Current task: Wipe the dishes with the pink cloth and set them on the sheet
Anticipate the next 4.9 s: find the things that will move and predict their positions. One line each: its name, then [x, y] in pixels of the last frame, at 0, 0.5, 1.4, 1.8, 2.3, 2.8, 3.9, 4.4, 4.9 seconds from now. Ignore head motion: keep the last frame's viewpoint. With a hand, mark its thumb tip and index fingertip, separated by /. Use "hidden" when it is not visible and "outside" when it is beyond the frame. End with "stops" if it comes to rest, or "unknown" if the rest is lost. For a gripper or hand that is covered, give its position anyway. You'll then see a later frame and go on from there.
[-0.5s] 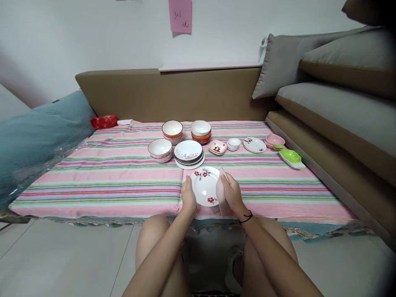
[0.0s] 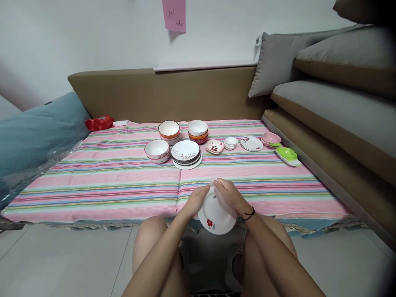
white plate with red flowers: [217, 210] [204, 183] [203, 185] [211, 191] [206, 187] [213, 194] [209, 201] [209, 178] [210, 197]
thin pink cloth: [222, 199] [218, 195] [218, 195] [224, 195] [223, 197] [228, 190] [224, 195] [219, 198] [226, 197]
left hand: [209, 184]/[211, 191] [186, 173]/[194, 174] [184, 176]/[191, 180] [198, 175]/[198, 185] [191, 176]/[195, 183] [200, 178]/[208, 186] [205, 183]/[206, 190] [204, 176]/[206, 175] [204, 183]/[206, 189]
right hand: [214, 180]/[220, 188] [218, 174]/[223, 183] [216, 176]/[221, 185] [219, 175]/[224, 184] [216, 179]/[215, 180] [219, 178]/[215, 177] [214, 179]/[215, 185] [220, 173]/[218, 172] [215, 179]/[214, 185]

